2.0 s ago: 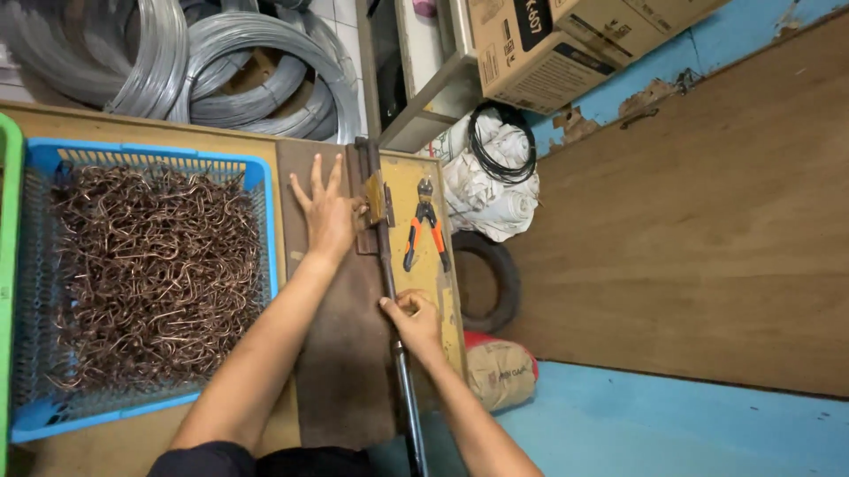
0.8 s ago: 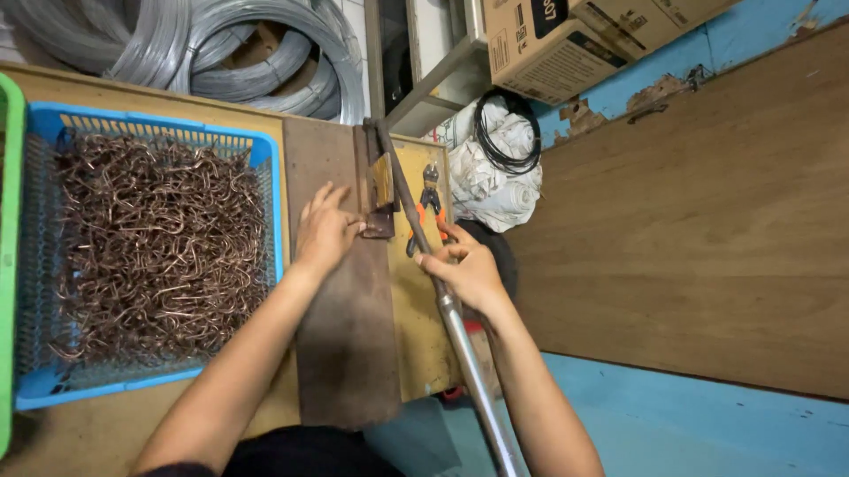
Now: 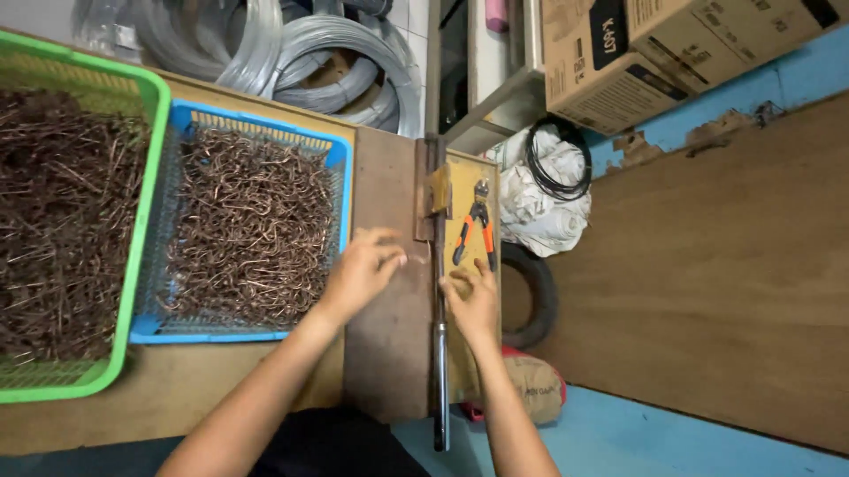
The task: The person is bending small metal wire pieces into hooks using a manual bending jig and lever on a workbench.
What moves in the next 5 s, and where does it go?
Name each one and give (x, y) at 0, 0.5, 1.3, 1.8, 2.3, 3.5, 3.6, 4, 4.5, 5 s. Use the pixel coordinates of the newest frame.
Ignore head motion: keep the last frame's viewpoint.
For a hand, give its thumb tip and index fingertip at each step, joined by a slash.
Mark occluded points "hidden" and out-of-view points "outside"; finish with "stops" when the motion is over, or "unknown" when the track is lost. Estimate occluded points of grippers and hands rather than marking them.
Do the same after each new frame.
long steel bending lever: (439, 291) (439, 291) (439, 291) (439, 291) (439, 291) (439, 291) (439, 291) (439, 291) (443, 293) (467, 287)
small copper-colored wire piece: (413, 258) (325, 221) hidden hidden hidden hidden hidden hidden hidden hidden
small copper-colored wire piece: hidden hidden hidden hidden hidden (94, 176) (153, 187) (335, 214) (412, 195) (406, 204)
left hand: (400, 260)/(406, 259) (305, 220)/(308, 219) (173, 235)/(180, 229) outside outside (20, 235)/outside (110, 224)/(85, 198) (322, 219)/(327, 213) (402, 196)/(402, 194) (398, 201)/(400, 197)
right hand: (443, 282)/(453, 278) (335, 215)/(340, 208) (234, 169)/(237, 165) (7, 216)/(29, 202) (45, 184)/(58, 179) (98, 164)/(115, 167) (160, 175)/(166, 183) (347, 210)/(344, 219) (435, 299)/(446, 301) (460, 293)/(471, 296)

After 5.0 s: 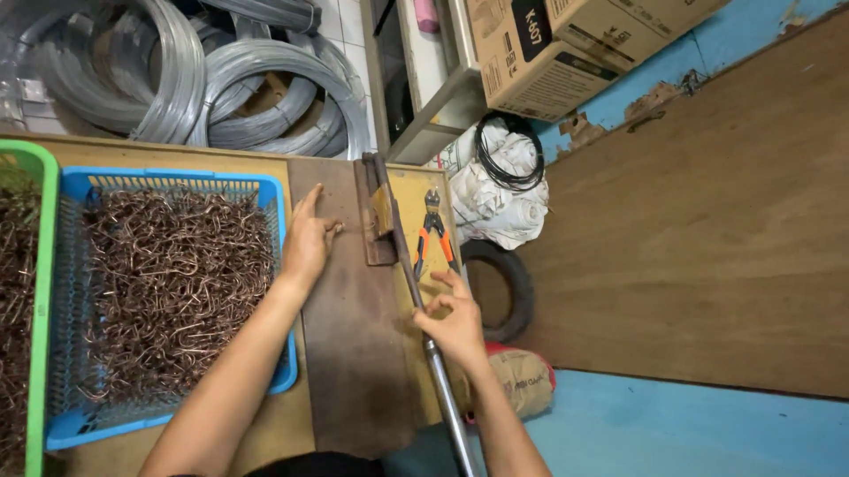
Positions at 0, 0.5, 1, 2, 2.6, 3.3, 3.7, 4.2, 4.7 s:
long steel bending lever: (419, 310) (426, 304) (421, 307) (407, 316) stops
small copper-colored wire piece: (349, 231) (360, 234) (375, 223) (381, 219) stops
left hand: (340, 228)/(341, 224) (345, 238)/(335, 212) (370, 227)/(370, 223) (374, 219)/(372, 217) (379, 217)/(377, 223) (379, 229)/(379, 225) (376, 220)/(378, 221) stops
right hand: (415, 316)/(427, 317) (423, 312)/(431, 310) (416, 314)/(426, 315) (412, 284)/(376, 332) (407, 283)/(393, 324) stops

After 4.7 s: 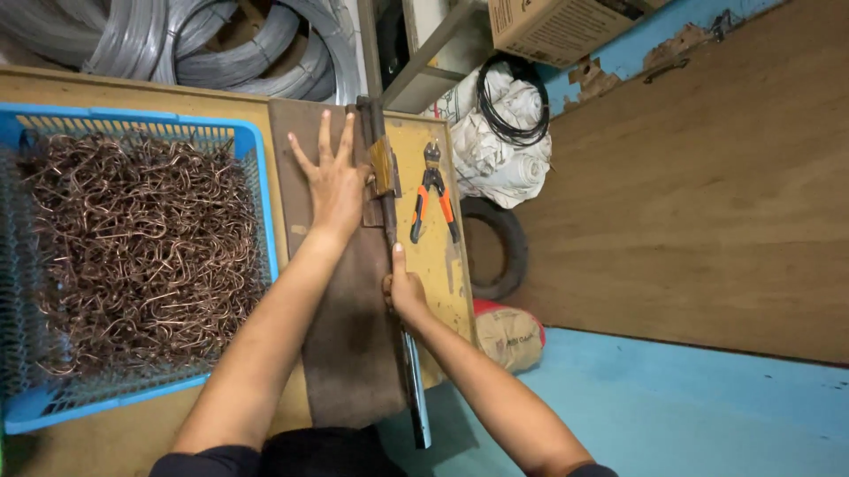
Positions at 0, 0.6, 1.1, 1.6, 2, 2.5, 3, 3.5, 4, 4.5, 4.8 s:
long steel bending lever: (399, 289) (404, 291) (442, 237) (438, 253) (398, 286) (388, 281) stops
small copper-colored wire piece: (373, 178) (370, 187) (372, 196) (367, 217) (346, 222) (265, 355) (94, 295) hidden hidden hidden hidden
small copper-colored wire piece: hidden hidden hidden hidden hidden hidden hidden hidden hidden outside (58, 232)
left hand: (371, 175)/(368, 174) (364, 187)/(363, 180) (362, 202)/(363, 194) (361, 221)/(360, 217) (326, 233)/(328, 228) (244, 364)/(252, 355) (93, 327)/(93, 322) outside outside outside (16, 269)/(14, 253)
right hand: (396, 247)/(382, 294) (393, 276)/(407, 283) (425, 228)/(430, 242) (416, 241)/(422, 251) (389, 277)/(398, 274) (287, 354)/(282, 309) (103, 280)/(102, 270) outside outside outside (99, 210)/(106, 206)

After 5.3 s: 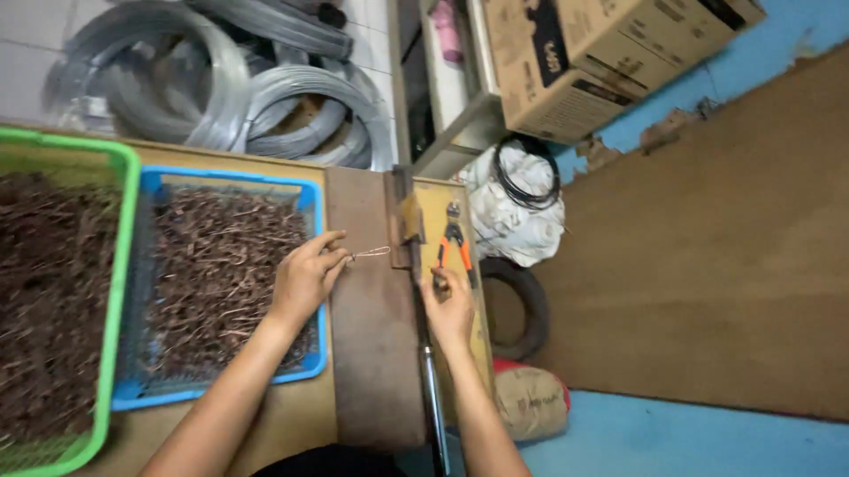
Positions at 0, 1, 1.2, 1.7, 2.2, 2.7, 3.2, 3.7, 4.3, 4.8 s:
long steel bending lever: (423, 314) (450, 297) (449, 301) (438, 307) (427, 321) stops
small copper-colored wire piece: (370, 253) (385, 234) (385, 234) (400, 228) (403, 228) (406, 225) (406, 223) (407, 226) (405, 228) (405, 232)
left hand: (347, 260)/(349, 257) (373, 237)/(373, 233) (370, 235)/(369, 232) (396, 231)/(395, 226) (399, 229)/(402, 225) (402, 225)/(402, 225) (401, 229)/(401, 228) (403, 226)/(404, 226) (402, 226)/(402, 225) (404, 236)/(404, 235)
right hand: (427, 283)/(436, 270) (444, 301)/(455, 303) (443, 305)/(452, 305) (433, 313)/(443, 314) (420, 313)/(427, 320) (433, 272)/(422, 316) (423, 286)/(410, 327) (425, 286)/(411, 328) (421, 285)/(406, 329) (419, 325)/(435, 329)

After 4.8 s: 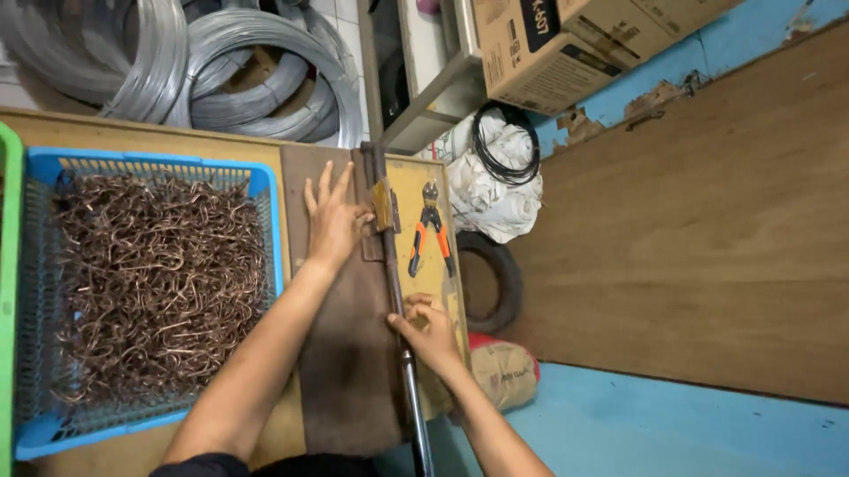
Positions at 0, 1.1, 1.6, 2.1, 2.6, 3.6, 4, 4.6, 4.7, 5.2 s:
long steel bending lever: (401, 319) (424, 301) (396, 313) (390, 308) stops
small copper-colored wire piece: (374, 216) (368, 258) (336, 287) (229, 320) (227, 247) hidden hidden hidden hidden hidden
left hand: (374, 221)/(373, 220) (355, 264)/(356, 263) (318, 297)/(323, 293) (207, 338)/(208, 332) (214, 267)/(215, 263) outside outside outside outside outside
right hand: (391, 319)/(409, 323) (417, 303)/(429, 304) (390, 316)/(407, 321) (245, 315)/(242, 296) (242, 247)/(245, 240) outside outside outside outside outside

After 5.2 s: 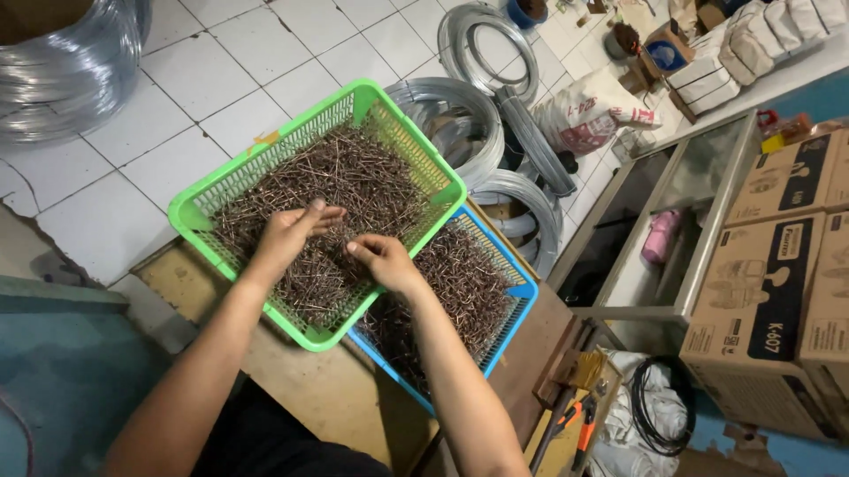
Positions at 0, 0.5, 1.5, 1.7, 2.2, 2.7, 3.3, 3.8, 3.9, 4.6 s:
long steel bending lever: (543, 447) (543, 447) (543, 447) (543, 447) (543, 447) (550, 465) (591, 474) (571, 473) (564, 470) outside
small copper-colored wire piece: (346, 242) (344, 230) (483, 314) (520, 349) (559, 377) (553, 361) (562, 369) (573, 372) stops
left hand: (330, 198)/(339, 208) (339, 241)/(335, 209) (470, 314)/(479, 311) (509, 345)/(517, 344) (547, 371)/(551, 371) (546, 355)/(547, 354) (554, 364)/(555, 362) (567, 371)/(569, 367) stops
right hand: (348, 244)/(346, 246) (349, 236)/(348, 233) (490, 315)/(486, 320) (522, 348)/(517, 357) (552, 430)/(568, 434) (536, 466)/outside outside (556, 473)/outside (548, 469)/outside (560, 457)/(519, 462)

